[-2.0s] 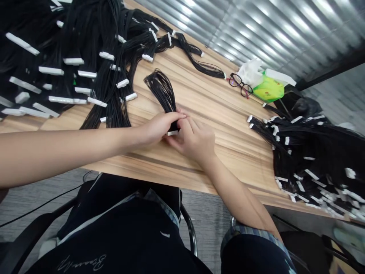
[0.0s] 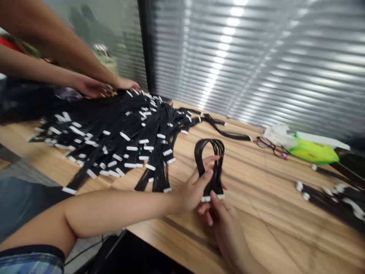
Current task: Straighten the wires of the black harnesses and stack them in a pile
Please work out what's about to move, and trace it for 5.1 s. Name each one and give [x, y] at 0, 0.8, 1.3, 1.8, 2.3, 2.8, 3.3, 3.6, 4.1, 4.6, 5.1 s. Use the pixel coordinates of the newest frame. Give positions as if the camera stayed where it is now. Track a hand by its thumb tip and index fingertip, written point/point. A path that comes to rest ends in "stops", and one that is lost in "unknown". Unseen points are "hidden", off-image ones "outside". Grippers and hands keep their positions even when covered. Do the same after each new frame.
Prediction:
black wire harness with white connectors: [210, 167] [228, 160] [226, 161] [228, 158] [230, 151] [223, 165] [221, 182] [219, 200] [224, 191] [223, 167] [222, 165]
left hand: [215, 166]/[219, 157] [224, 180]/[223, 186] [225, 184]/[220, 183] [230, 201]/[213, 190] [225, 188]/[223, 184] [219, 173]/[212, 169] [206, 169]/[212, 179] [220, 189]/[225, 196] [222, 177]/[225, 174] [221, 185]/[224, 188] [220, 188]/[220, 188]
right hand: [210, 188]/[203, 209] [239, 183]/[230, 198] [236, 181]/[228, 195] [243, 174]/[239, 187] [251, 179]/[244, 188] [234, 192]/[231, 203] [233, 197]/[235, 214] [238, 212]/[242, 229] [241, 194]/[239, 205] [242, 184]/[241, 194] [241, 185]/[237, 193]

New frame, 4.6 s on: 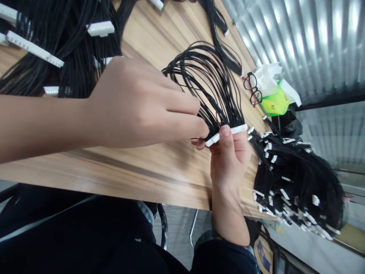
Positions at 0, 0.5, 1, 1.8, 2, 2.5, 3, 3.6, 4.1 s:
black wire harness with white connectors: [208, 93] [206, 90] [205, 88] [201, 89] [207, 91] [205, 93] [218, 76] [202, 91] [167, 143]
left hand: [199, 122]/[194, 127] [192, 126]/[187, 127] [194, 143]/[177, 134] [203, 120]/[197, 117] [204, 118]/[186, 125] [201, 122]/[185, 129] [193, 189]/[170, 168] [188, 98]/[180, 97] [198, 128]/[192, 130]
right hand: [223, 124]/[212, 135] [220, 125]/[207, 134] [222, 117]/[210, 130] [213, 130]/[200, 136] [222, 123]/[207, 132] [219, 126]/[204, 136] [236, 120]/[220, 130] [212, 128]/[201, 138] [204, 154]/[190, 158]

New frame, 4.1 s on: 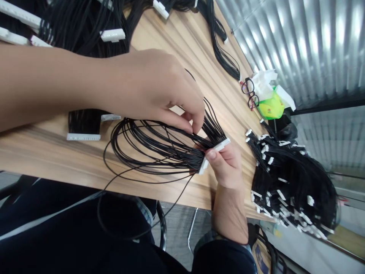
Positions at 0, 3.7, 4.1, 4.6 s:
black wire harness with white connectors: [171, 141] [204, 94] [201, 96] [219, 85]
left hand: [201, 126]/[194, 129] [195, 112]/[190, 127] [192, 128]/[185, 126] [201, 174]/[185, 157]
right hand: [205, 151]/[192, 156] [218, 122]/[207, 131] [209, 124]/[198, 133] [232, 115]/[220, 127]

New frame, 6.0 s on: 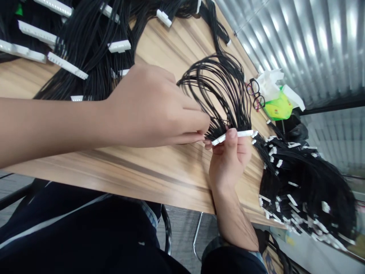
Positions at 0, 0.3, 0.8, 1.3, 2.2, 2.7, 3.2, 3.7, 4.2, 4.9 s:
black wire harness with white connectors: [218, 97] [215, 98] [212, 99] [211, 90] [214, 97] [210, 102] [214, 91] [209, 97] [205, 101] [212, 91]
left hand: [208, 124]/[196, 120] [211, 122]/[193, 131] [201, 129]/[192, 126] [210, 139]/[195, 133] [215, 137]/[207, 119] [201, 134]/[193, 131] [203, 190]/[179, 167] [193, 115]/[192, 123] [198, 120]/[193, 128] [205, 159]/[181, 148]
right hand: [229, 128]/[216, 135] [228, 129]/[215, 136] [215, 129]/[204, 137] [223, 124]/[212, 131] [226, 133]/[215, 131] [216, 133]/[206, 134] [228, 125]/[216, 131] [223, 129]/[211, 129] [219, 129]/[208, 131] [226, 126]/[214, 129]

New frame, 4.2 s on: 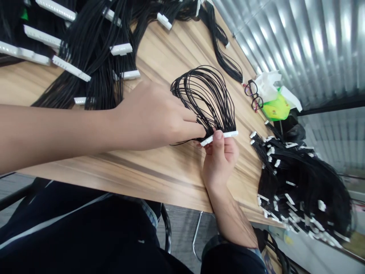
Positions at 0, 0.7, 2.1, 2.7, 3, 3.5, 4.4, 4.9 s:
black wire harness with white connectors: [205, 103] [212, 93] [204, 105] [203, 102] [206, 100] [205, 104] [207, 98] [208, 101]
left hand: [198, 121]/[193, 129] [205, 159]/[182, 148] [196, 126]/[187, 127] [199, 170]/[176, 159] [193, 118]/[192, 125] [193, 118]/[188, 126] [200, 161]/[178, 154] [186, 112]/[197, 126]
right hand: [218, 130]/[208, 132] [225, 127]/[213, 129] [213, 132]/[203, 132] [222, 128]/[211, 129] [220, 131]/[210, 130] [215, 131]/[203, 131] [223, 130]/[212, 129] [224, 131]/[211, 131]

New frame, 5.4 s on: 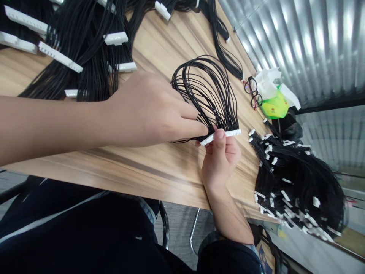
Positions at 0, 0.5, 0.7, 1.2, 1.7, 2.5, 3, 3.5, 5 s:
black wire harness with white connectors: [206, 97] [204, 97] [202, 100] [203, 99] [208, 89] [209, 93] [212, 94] [208, 98] [201, 88]
right hand: [219, 130]/[208, 128] [215, 130]/[206, 127] [212, 129]/[203, 127] [212, 134]/[200, 130] [226, 126]/[213, 125] [227, 127]/[213, 124] [225, 128]/[213, 125] [215, 128]/[204, 127] [209, 133]/[198, 131]

